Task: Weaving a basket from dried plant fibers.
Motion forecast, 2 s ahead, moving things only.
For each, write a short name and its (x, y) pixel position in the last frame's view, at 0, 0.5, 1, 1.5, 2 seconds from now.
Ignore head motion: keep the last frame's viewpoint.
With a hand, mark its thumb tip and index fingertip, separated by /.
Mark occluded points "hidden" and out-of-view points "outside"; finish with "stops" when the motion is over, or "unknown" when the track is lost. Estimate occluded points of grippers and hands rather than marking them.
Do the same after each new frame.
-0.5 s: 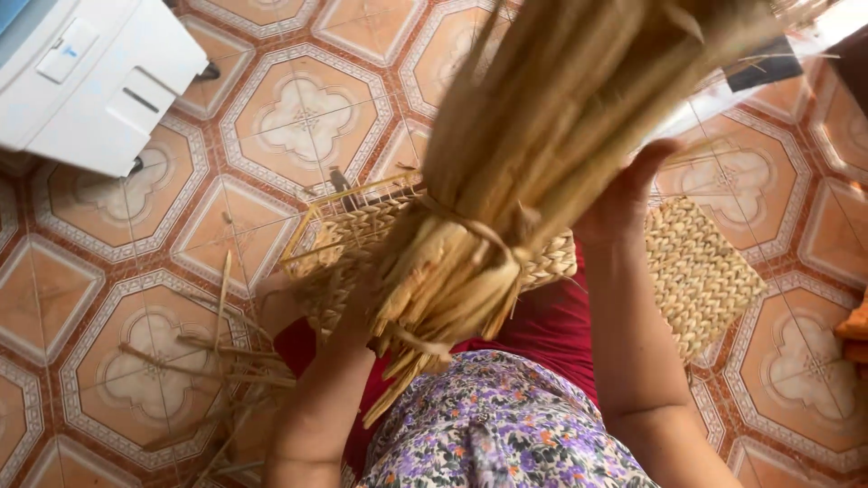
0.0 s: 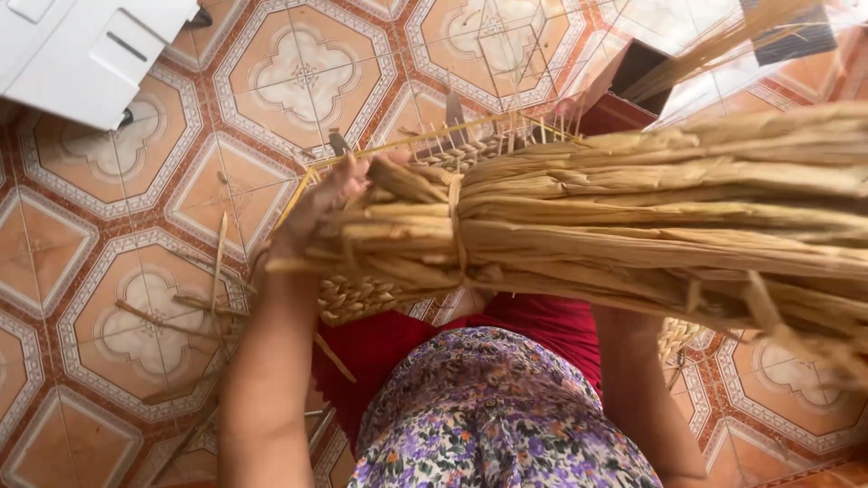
tied bundle of dried plant fibers: (617, 217) (603, 222) stops
left hand: (350, 156)/(407, 164) (365, 220)/(357, 202) (477, 212)/(470, 207) (375, 183)/(393, 186) (490, 265)/(487, 217)
right hand: (644, 253)/(622, 217) (608, 266)/(590, 234) stops

